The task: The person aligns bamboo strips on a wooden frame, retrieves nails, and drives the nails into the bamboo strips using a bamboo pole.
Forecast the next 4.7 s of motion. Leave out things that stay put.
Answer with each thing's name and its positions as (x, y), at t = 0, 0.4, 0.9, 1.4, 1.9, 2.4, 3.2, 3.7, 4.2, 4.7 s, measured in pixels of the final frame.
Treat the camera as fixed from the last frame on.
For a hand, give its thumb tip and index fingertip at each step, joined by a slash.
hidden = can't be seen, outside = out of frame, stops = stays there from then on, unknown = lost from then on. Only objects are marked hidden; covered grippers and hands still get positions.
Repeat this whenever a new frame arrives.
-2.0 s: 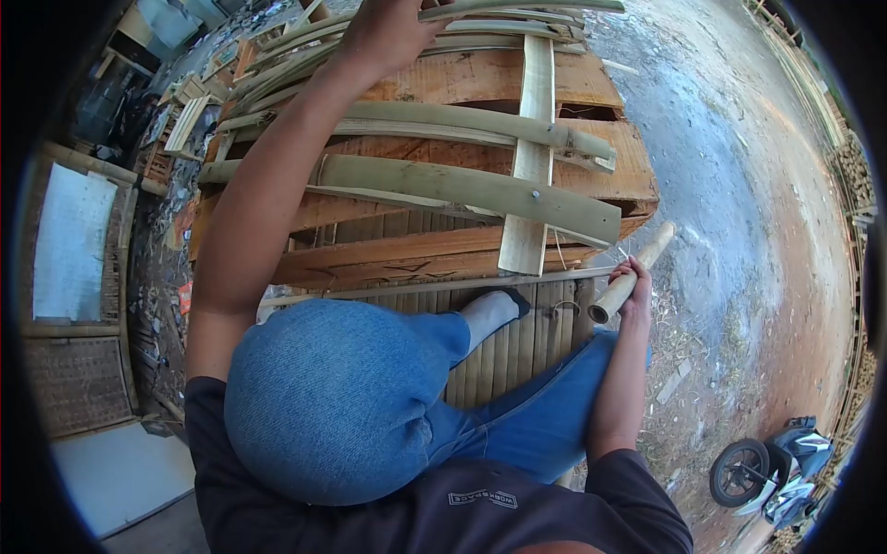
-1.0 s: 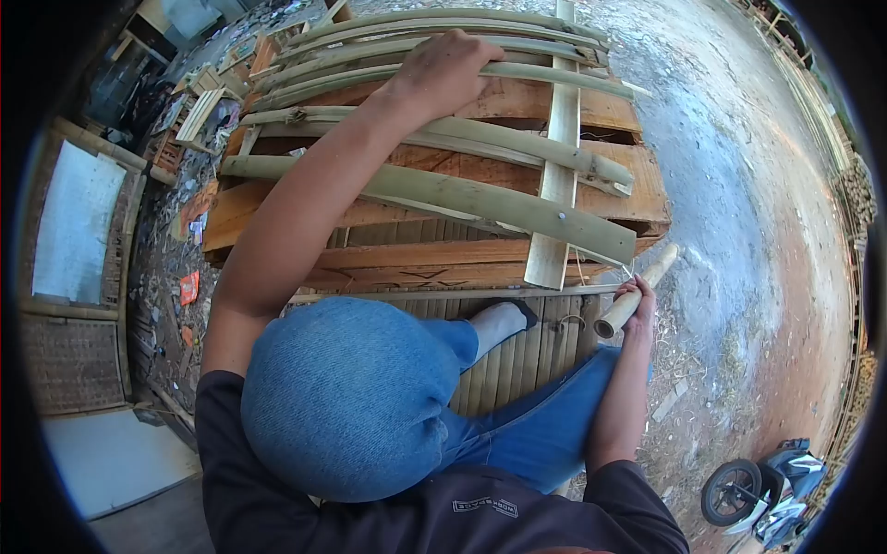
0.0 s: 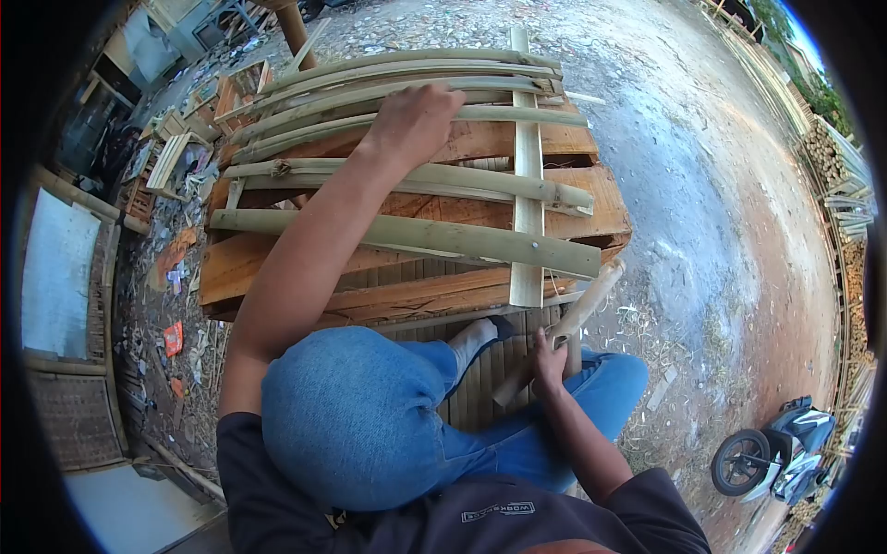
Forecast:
short hollow bamboo pole: (579, 307) (531, 334) (515, 334) stops
long green bamboo strip: (409, 115) (413, 114) (419, 113) (421, 112) (417, 122) (404, 107) (398, 99) (399, 102) (384, 98) (389, 89)
left hand: (441, 109)/(448, 107) (451, 120)/(443, 99) (449, 98)/(434, 97) (306, 8)/(312, 20) (223, 127)/(221, 139) (231, 129)/(225, 136) (243, 122)/(237, 136) (246, 122)/(243, 131) (232, 120)/(236, 130) (218, 115)/(223, 129)
right hand: (539, 329)/(550, 332) (474, 365)/(486, 365) (481, 398)/(484, 400) (524, 377)/(524, 372) (652, 218)/(648, 212) (547, 120)/(546, 107) (536, 91)/(553, 88) (535, 108)/(543, 76) (535, 97)/(542, 70) (542, 93)/(550, 63)

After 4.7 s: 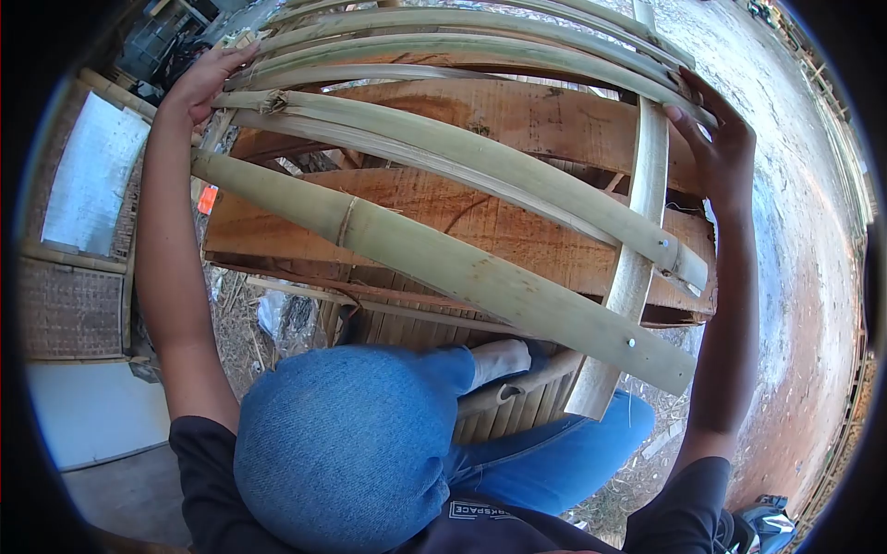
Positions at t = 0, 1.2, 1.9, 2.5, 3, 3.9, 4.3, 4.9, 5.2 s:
long green bamboo strip: (471, 44) (511, 75) (507, 72) (504, 73) (507, 71) (511, 76) (504, 78) (507, 90) (507, 94)
long pale bamboo strip: (437, 73) (437, 73) (437, 73) (437, 73) (437, 73) (437, 73) (437, 73) (519, 133) (517, 133)
left hand: (256, 42)/(263, 58) (306, 45)/(308, 55) (302, 47)/(288, 62) (288, 68)/(292, 65) (289, 63)/(285, 67) (283, 66)/(279, 63) (280, 65)/(276, 68) stops
right hand: (665, 105)/(681, 70) (683, 146)/(706, 109) (686, 133)/(702, 105) (687, 135)/(712, 108) (689, 152)/(700, 139) (700, 154)/(714, 141) (700, 169)/(724, 155) (697, 209)/(720, 184) (698, 208)/(718, 189)

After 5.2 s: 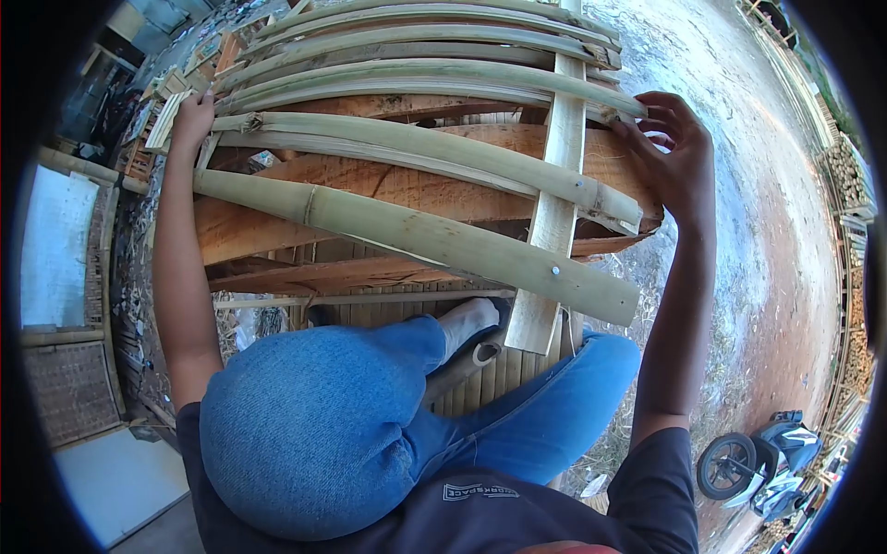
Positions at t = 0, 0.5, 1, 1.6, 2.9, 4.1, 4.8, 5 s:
long green bamboo strip: (419, 68) (405, 72) (411, 72) (418, 77) (445, 75) (524, 103) (528, 78) (530, 70)
long pale bamboo strip: (413, 87) (411, 89) (418, 87) (414, 92) (511, 96) (557, 98) hidden hidden
left hand: (210, 91)/(210, 96) (196, 89)/(215, 100) (205, 84)/(210, 100) (204, 84)/(209, 101) (526, 83)/(516, 55) (531, 109)/(555, 83) (530, 91)/(578, 67) (528, 88)/(577, 58)
right hand: (617, 122)/(635, 102) (622, 135)/(636, 118) (620, 132)/(637, 117) (619, 131)/(638, 119) (618, 131)/(630, 109) (636, 146)/(631, 122) (623, 116)/(620, 114) (627, 96)/(631, 107)

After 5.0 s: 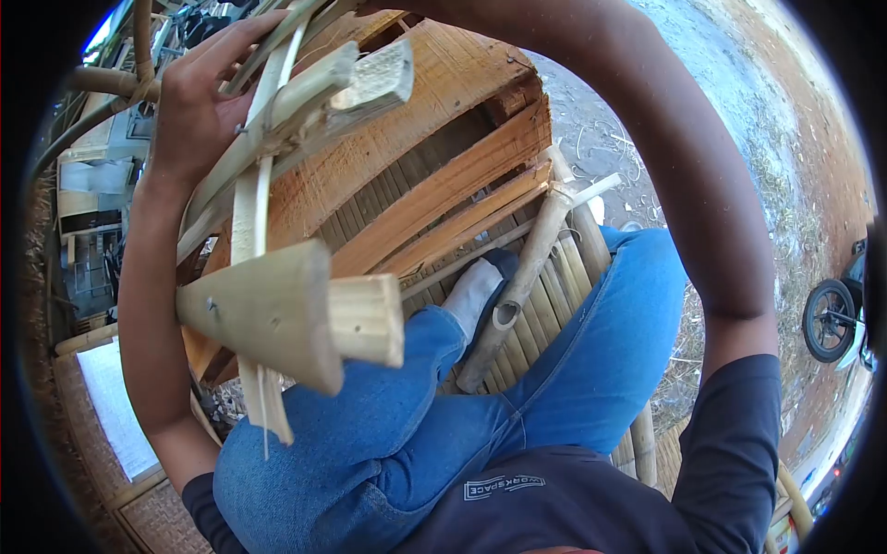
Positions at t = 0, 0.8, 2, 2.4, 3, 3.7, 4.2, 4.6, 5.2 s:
long green bamboo strip: (247, 73) (229, 89) (282, 90) (295, 78) (303, 73) (301, 55) (296, 47) (300, 52) (295, 59)
long pale bamboo strip: hidden hidden (371, 51) (365, 50) (370, 48) (363, 32) (356, 32) (351, 32) (343, 31)
left hand: (280, 76)/(288, 12) (264, 83)/(273, 24) (307, 91)/(314, 48) (296, 74)/(298, 61) (292, 78)/(306, 55) (294, 67)/(294, 51) (296, 51)/(291, 47) (297, 59)/(294, 51) (282, 46)/(270, 53)
right hand: outside outside (412, 35)/(397, 21) (389, 33)/(370, 17) (400, 30)/(371, 11) (386, 26)/(363, 3) (371, 14)/(344, 1) (397, 6)/outside (394, 8)/outside

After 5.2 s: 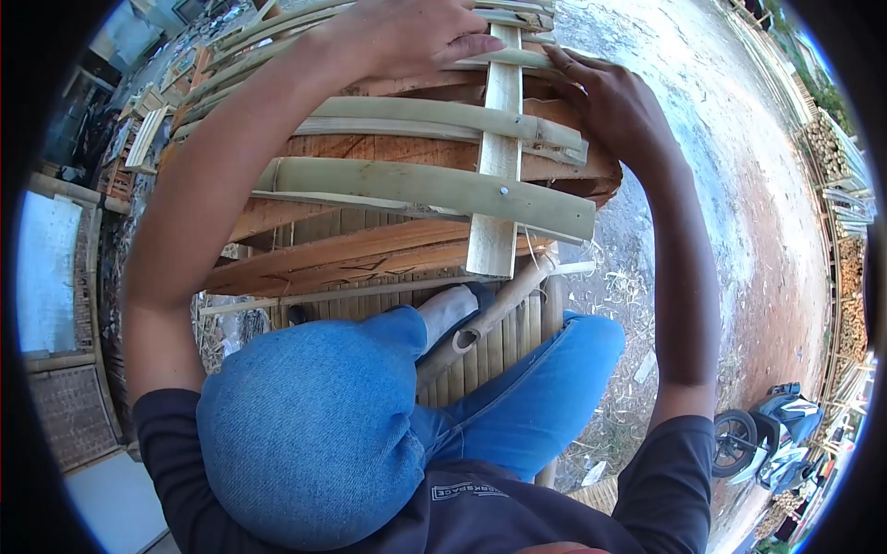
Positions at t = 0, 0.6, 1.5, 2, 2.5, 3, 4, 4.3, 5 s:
long green bamboo strip: (471, 54) (336, 64) (333, 64) (345, 68) (354, 69) (361, 70) (359, 71) (350, 74) (351, 77)
long pale bamboo strip: (534, 72) (342, 75) stops
left hand: (492, 44)/(462, 35) outside (173, 358)/(166, 346) (178, 289)/(161, 288) (193, 154)/(179, 100) (234, 144)/(217, 94) (236, 152)/(219, 104) (189, 145)/(172, 120) (191, 143)/(184, 125)
right hand: (564, 80)/(549, 45) (569, 83)/(547, 43) (561, 83)/(543, 51) (559, 86)/(553, 62) (563, 88)/(550, 56) (565, 92)/(549, 61) (566, 104)/(551, 68) (561, 103)/(551, 67) (569, 105)/(551, 67)

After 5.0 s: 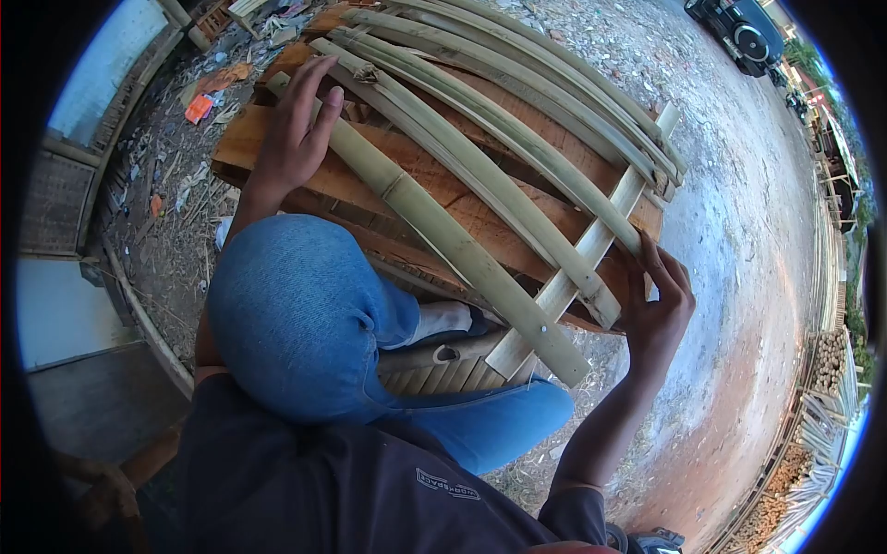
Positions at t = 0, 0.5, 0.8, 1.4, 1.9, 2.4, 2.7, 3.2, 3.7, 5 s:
long green bamboo strip: (503, 125) (504, 123) (502, 114) stops
left hand: (338, 90)/(336, 58) (332, 81)/(337, 52) (342, 25)/(328, 6) (343, 25)/(319, 36) (322, 42)/(301, 50) (324, 40)/(302, 50) (322, 40)/(298, 37) (577, 98)/(579, 71) (571, 108)/(579, 78) (567, 115)/(582, 86)
right hand: (638, 267)/(647, 234) (640, 267)/(646, 232) (640, 264)/(647, 230) (647, 241)/(653, 213) (652, 217)/(657, 187) (653, 218)/(656, 186) stops

